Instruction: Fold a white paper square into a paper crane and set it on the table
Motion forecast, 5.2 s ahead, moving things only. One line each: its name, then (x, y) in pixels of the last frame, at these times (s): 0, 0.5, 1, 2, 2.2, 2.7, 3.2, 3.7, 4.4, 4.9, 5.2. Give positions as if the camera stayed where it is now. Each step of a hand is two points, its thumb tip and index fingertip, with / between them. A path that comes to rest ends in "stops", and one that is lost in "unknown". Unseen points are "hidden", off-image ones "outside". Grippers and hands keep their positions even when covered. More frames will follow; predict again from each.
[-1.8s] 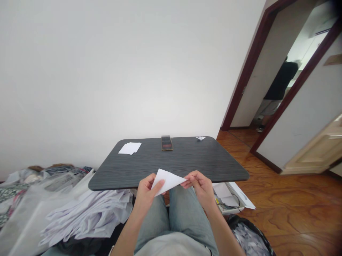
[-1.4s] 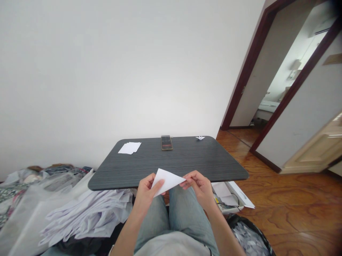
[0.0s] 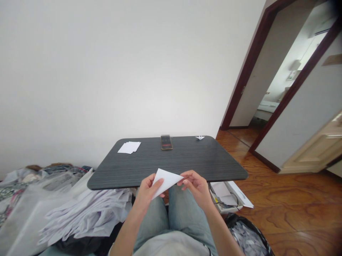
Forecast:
white paper folded into a triangle: (166, 180) (166, 179) (168, 179) (171, 175) (175, 178) (174, 178) (174, 180) (174, 181) stops
left hand: (166, 179)/(166, 180) (165, 179)/(159, 182) (168, 180)/(162, 167) (164, 179)/(161, 183) (166, 180)/(161, 183) (169, 178)/(155, 162) (168, 178)/(158, 163) (162, 176)/(159, 174) (160, 175)/(155, 174) stops
right hand: (183, 179)/(181, 177) (181, 176)/(182, 177) (177, 178)/(177, 179) (179, 178)/(180, 177) (179, 177)/(182, 182) (178, 178)/(181, 173) (178, 177)/(181, 183) (178, 178)/(181, 184) stops

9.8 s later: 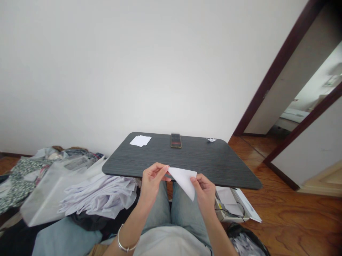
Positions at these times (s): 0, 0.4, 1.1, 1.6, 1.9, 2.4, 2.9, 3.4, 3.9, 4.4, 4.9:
white paper folded into a triangle: (186, 179) (186, 178) (184, 179) (182, 184) (183, 187) (179, 172) (180, 176) stops
left hand: (169, 167)/(170, 169) (161, 163)/(165, 165) (167, 167)/(165, 171) (176, 181)/(174, 175) (180, 186)/(173, 186) (176, 173)/(170, 178) (183, 180)/(176, 167) (185, 183)/(179, 169) (185, 182)/(178, 168) (187, 181)/(180, 173) (186, 181)/(179, 173)
right hand: (191, 177)/(193, 185) (191, 177)/(193, 185) (190, 176)/(192, 185) (185, 178)/(190, 186) (184, 178)/(187, 185) (192, 175)/(192, 177) (193, 173)/(194, 175) (192, 172)/(193, 172) (195, 172)/(194, 175) stops

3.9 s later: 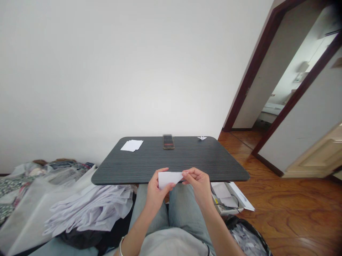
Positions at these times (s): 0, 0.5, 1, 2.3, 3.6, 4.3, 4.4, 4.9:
right hand: (182, 172)/(182, 175) (183, 170)/(182, 172) (183, 171)/(182, 173) (187, 169)/(186, 170) stops

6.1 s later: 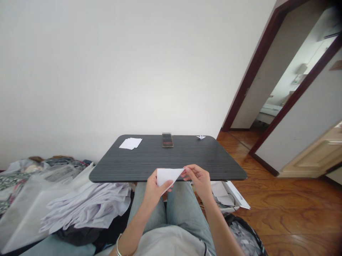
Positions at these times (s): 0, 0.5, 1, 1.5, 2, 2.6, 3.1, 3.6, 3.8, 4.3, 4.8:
white paper folded into a triangle: (166, 176) (166, 176) (167, 177) (167, 177) (167, 176) (166, 176) (167, 176) (169, 171) (169, 167) stops
left hand: (174, 180)/(168, 173) (174, 180)/(169, 173) (175, 181)/(170, 175) (175, 181)/(170, 174) (174, 180)/(170, 174) (175, 180)/(169, 173) (175, 181)/(172, 176) (167, 178)/(167, 177) (164, 174)/(162, 170) (158, 170)/(160, 167) (158, 169)/(160, 169)
right hand: (185, 168)/(183, 170) (186, 167)/(183, 171) (182, 170)/(181, 171) (182, 169)/(182, 173) (179, 170)/(179, 174) (180, 171)/(179, 174) (180, 171)/(181, 175) (182, 170)/(182, 171) (182, 169)/(181, 172) (180, 170)/(179, 174) (180, 169)/(180, 178)

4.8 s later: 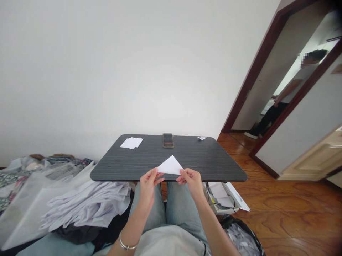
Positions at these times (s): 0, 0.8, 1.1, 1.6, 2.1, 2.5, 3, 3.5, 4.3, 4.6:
left hand: (158, 169)/(160, 169) (162, 171)/(163, 173) (160, 171)/(158, 179) (171, 186)/(173, 175) (170, 185)/(172, 174) (170, 185)/(173, 174) (169, 185)/(173, 174) (168, 184)/(170, 173) (166, 186)/(169, 176) (165, 185)/(167, 175)
right hand: (181, 169)/(180, 178) (179, 169)/(178, 178) (177, 171)/(178, 179) (179, 171)/(179, 177) (178, 170)/(180, 176) (181, 179)/(176, 171) (179, 184)/(174, 175) (176, 183)/(173, 174) (174, 183)/(170, 174) (175, 183)/(173, 174)

